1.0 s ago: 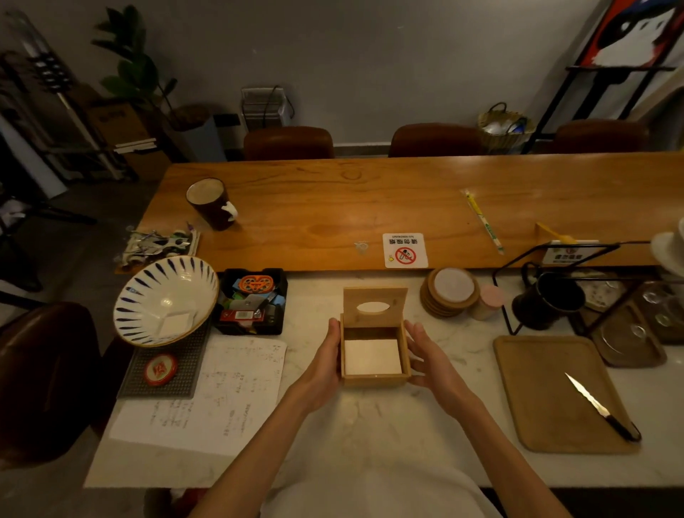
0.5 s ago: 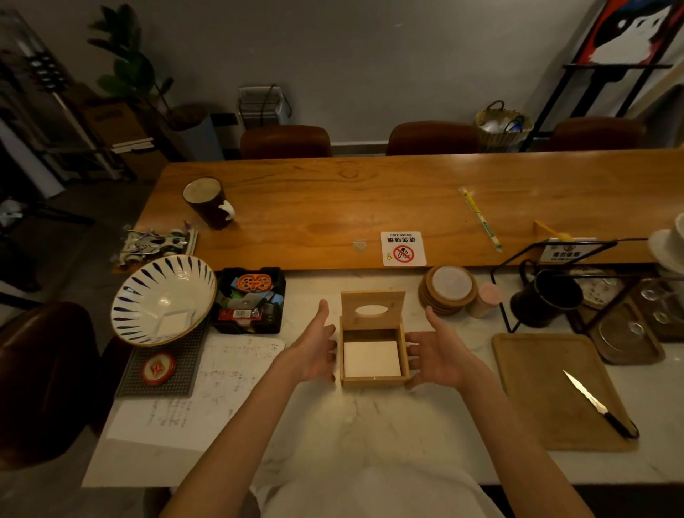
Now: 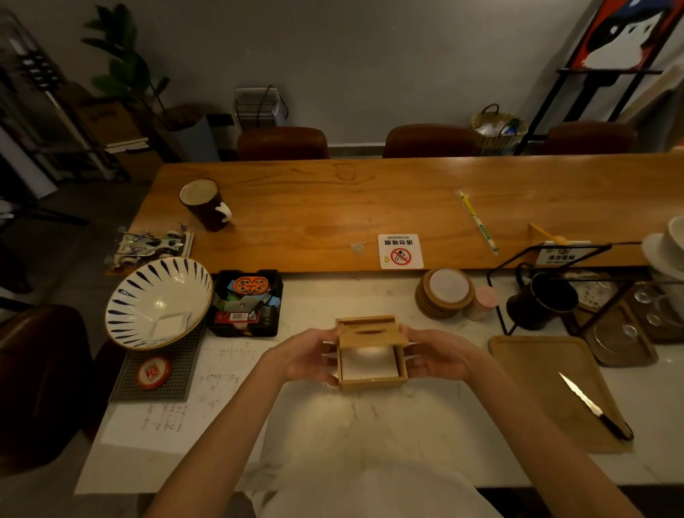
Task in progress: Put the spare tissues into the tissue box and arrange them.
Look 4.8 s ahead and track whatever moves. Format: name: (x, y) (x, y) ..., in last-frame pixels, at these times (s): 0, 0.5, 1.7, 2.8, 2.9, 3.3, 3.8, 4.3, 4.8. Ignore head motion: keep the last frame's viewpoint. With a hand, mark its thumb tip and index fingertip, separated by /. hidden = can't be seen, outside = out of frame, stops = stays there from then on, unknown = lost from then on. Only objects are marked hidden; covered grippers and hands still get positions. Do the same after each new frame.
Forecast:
white tissue: (370, 362) (370, 362) (357, 348) (368, 342) stops
left hand: (347, 329)/(354, 345) (346, 345)/(348, 334) (345, 343)/(327, 320) (359, 340)/(361, 336) (359, 343)/(361, 339) (357, 339)/(357, 339) (354, 336)/(357, 334) (355, 336)/(361, 337) (358, 337)/(361, 338)
right hand: (398, 328)/(389, 346) (395, 351)/(388, 339) (374, 346)/(374, 342) (376, 337)/(376, 332) (378, 344)/(377, 339) (380, 339)/(377, 333) stops

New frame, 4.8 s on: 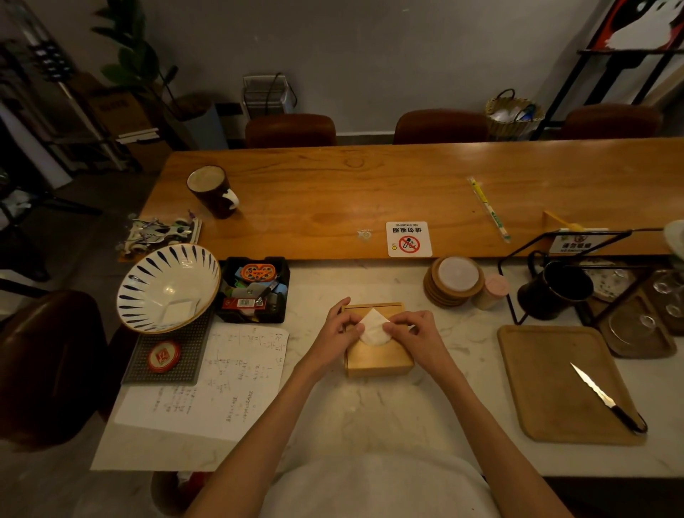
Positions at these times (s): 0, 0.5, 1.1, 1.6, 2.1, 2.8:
wooden tissue box: (378, 341) (378, 341) (378, 341) (377, 338) (360, 313) (357, 284)
white tissue: (374, 328) (375, 327) (375, 327) (376, 331) (359, 304) (356, 276)
left hand: (365, 325)/(368, 326) (363, 323)/(367, 324) (362, 320)/(364, 321) (348, 327)/(342, 312) (335, 292)/(328, 285) (336, 265)/(330, 256)
right hand: (386, 326)/(388, 322) (388, 327)/(387, 323) (390, 325)/(387, 323) (410, 317)/(389, 316) (392, 288)/(371, 293) (385, 263)/(369, 266)

